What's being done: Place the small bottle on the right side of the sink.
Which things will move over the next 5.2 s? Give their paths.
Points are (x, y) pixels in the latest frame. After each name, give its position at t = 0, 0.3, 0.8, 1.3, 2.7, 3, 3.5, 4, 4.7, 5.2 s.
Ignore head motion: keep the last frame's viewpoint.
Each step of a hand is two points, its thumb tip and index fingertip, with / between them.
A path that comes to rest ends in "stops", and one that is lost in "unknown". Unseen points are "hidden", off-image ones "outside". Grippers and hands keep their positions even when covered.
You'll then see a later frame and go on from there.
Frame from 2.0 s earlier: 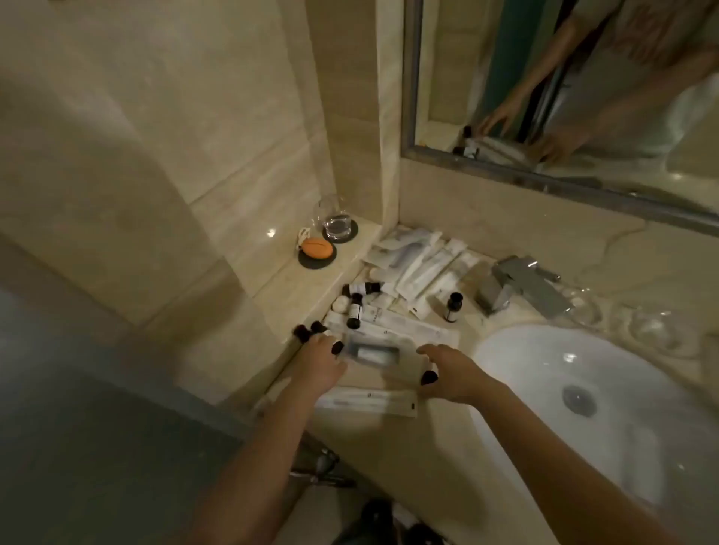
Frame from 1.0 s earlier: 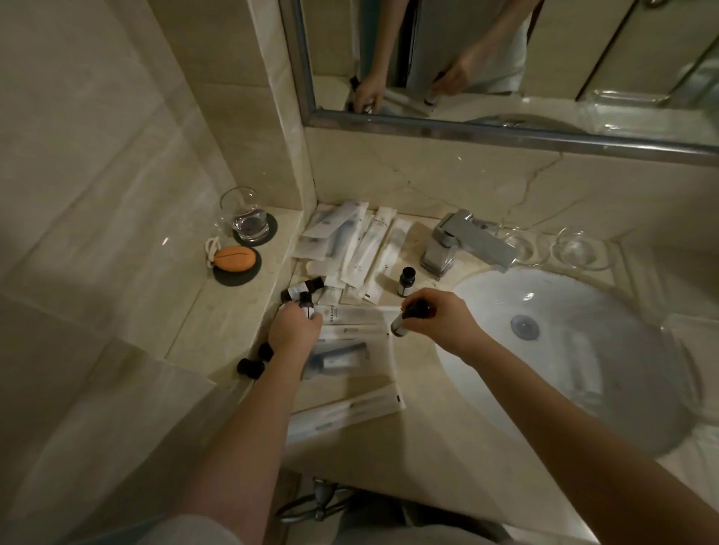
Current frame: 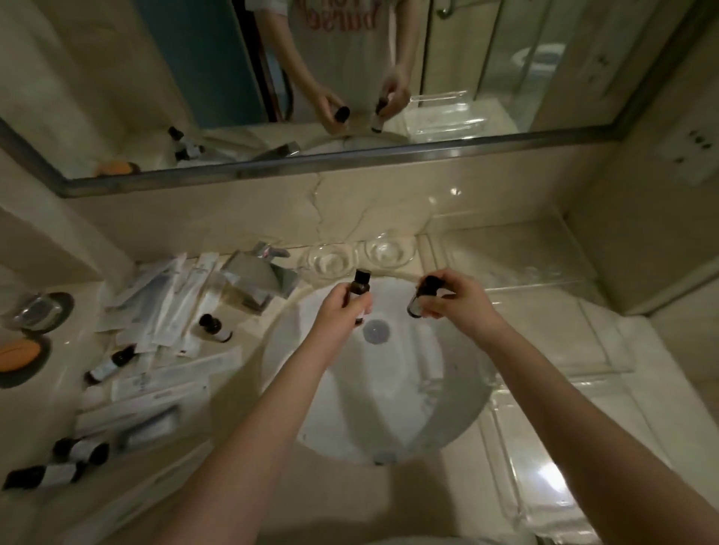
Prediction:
small dark bottle with white label: (424, 296) (477, 257) (499, 244) (516, 228) (551, 198) stops
small dark bottle with white label: (358, 292) (418, 249) (466, 243) (477, 231) (527, 201) stops
left hand: (370, 297)/(368, 295) (424, 255)/(424, 251) (473, 251)/(465, 240) (486, 235)/(477, 234) (532, 191)/(528, 199) (536, 186)/(531, 192) (533, 190)/(525, 185) (497, 223)/(478, 197) (291, 328)/(275, 308) (127, 383)/(112, 368)
right hand: (421, 304)/(421, 289) (475, 258)/(475, 243) (496, 244)/(498, 228) (510, 232)/(514, 223) (560, 194)/(553, 189) (559, 197)/(553, 193) (557, 197)/(557, 184) (532, 225)/(542, 201) (330, 329)/(335, 297) (197, 346)/(191, 315)

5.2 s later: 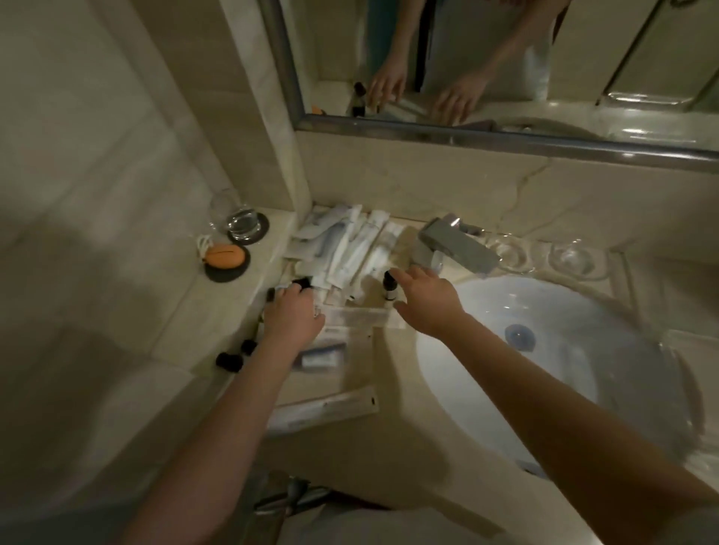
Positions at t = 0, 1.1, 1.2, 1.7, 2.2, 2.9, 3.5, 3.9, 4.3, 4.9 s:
small dark bottle with white label: (390, 287) (403, 276) (421, 277) (621, 304) outside outside outside stops
small dark bottle with white label: (290, 289) (321, 273) (344, 271) (554, 286) (706, 260) (714, 263) outside outside outside outside
left hand: (324, 312)/(309, 293) (325, 276)/(316, 268) (352, 276)/(340, 267) (575, 285)/(557, 283) outside/(703, 256) outside outside outside outside outside
right hand: (395, 299)/(392, 268) (402, 276)/(403, 264) (423, 278)/(424, 266) (627, 308)/(628, 292) outside outside outside outside outside outside

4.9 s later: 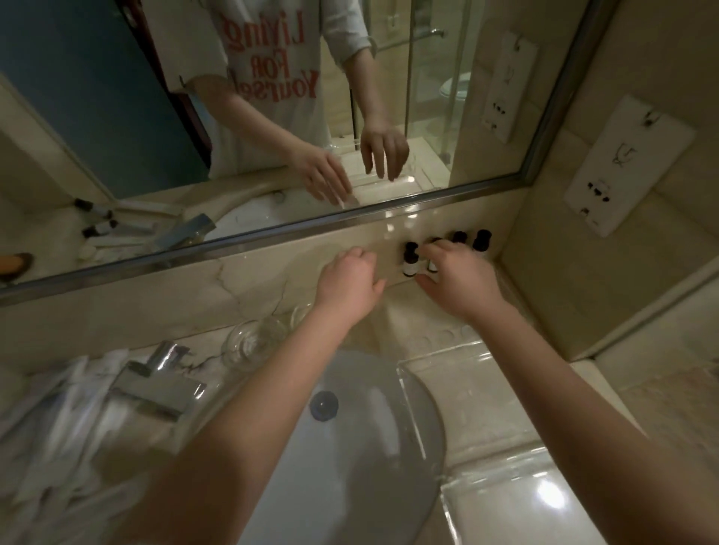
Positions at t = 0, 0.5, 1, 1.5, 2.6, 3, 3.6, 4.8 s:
small dark bottle with white label: outside outside outside outside (164, 447) (328, 368) (433, 297) (406, 269)
small dark bottle with white label: outside outside outside outside (99, 494) (253, 401) (384, 301) (367, 271)
left hand: (382, 278)/(369, 261) (223, 432)/(211, 400) outside outside (35, 525)/(34, 528) (245, 406)/(227, 408) (396, 293)/(376, 299) (368, 262)/(365, 257)
right hand: (417, 274)/(420, 250) (275, 421)/(277, 384) outside outside (117, 511)/(112, 480) (300, 413)/(308, 402) (419, 307)/(432, 299) (409, 262)/(409, 264)

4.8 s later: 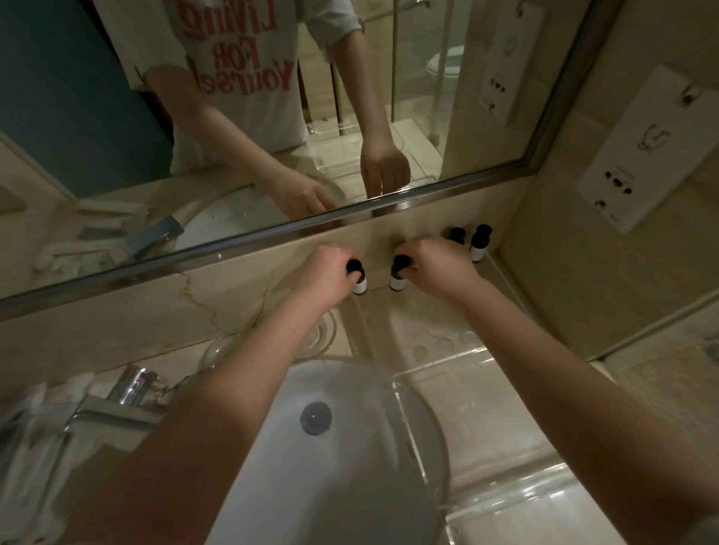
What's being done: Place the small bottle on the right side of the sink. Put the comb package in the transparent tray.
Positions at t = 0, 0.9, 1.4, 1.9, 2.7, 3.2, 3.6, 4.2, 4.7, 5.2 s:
left hand: (357, 269)/(352, 262) (362, 262)/(357, 261) (363, 263)/(355, 261) (348, 291)/(334, 277) outside outside outside outside outside outside
right hand: (403, 266)/(403, 269) (386, 256)/(382, 255) (390, 255)/(384, 239) (400, 289)/(402, 267) outside/(134, 502) outside outside outside outside outside

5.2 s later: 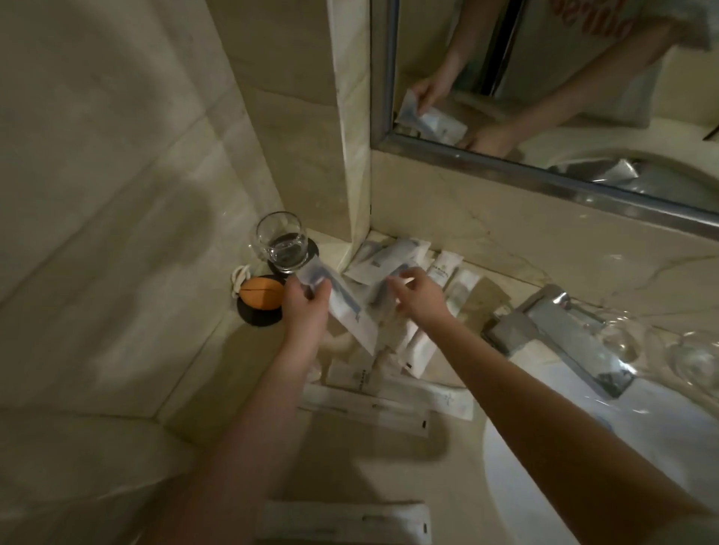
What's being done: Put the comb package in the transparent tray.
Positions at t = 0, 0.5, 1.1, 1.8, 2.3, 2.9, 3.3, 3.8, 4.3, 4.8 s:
frosted packet with blue razor: (339, 301) (344, 304) (472, 414) outside outside outside outside outside outside outside
frosted packet with blue razor: (385, 261) (398, 268) (553, 424) outside outside outside outside outside outside outside
left hand: (325, 281)/(318, 268) (335, 280)/(329, 267) (469, 368)/(470, 367) outside outside outside outside outside outside outside
right hand: (389, 275)/(396, 278) (398, 271)/(405, 272) (561, 431)/(560, 419) outside outside outside outside outside outside outside

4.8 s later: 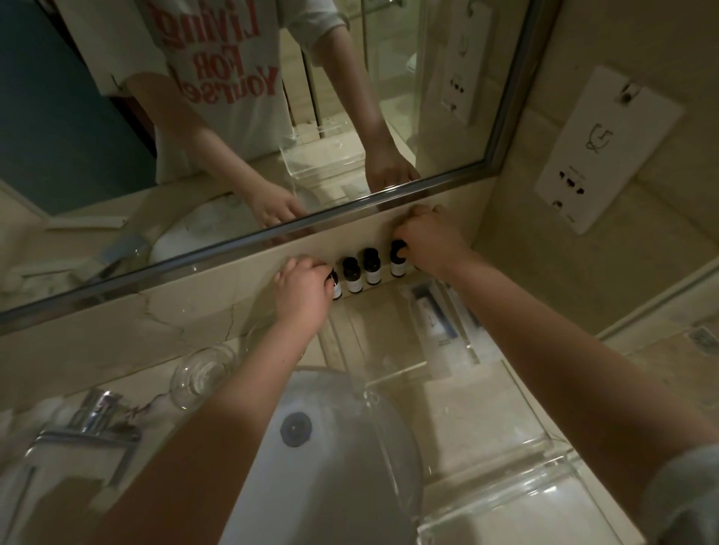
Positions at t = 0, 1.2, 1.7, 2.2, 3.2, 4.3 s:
left hand: (328, 279)/(327, 268) (179, 527)/(172, 489) outside outside outside outside
right hand: (400, 245)/(398, 244) (221, 519)/(224, 473) outside outside outside outside

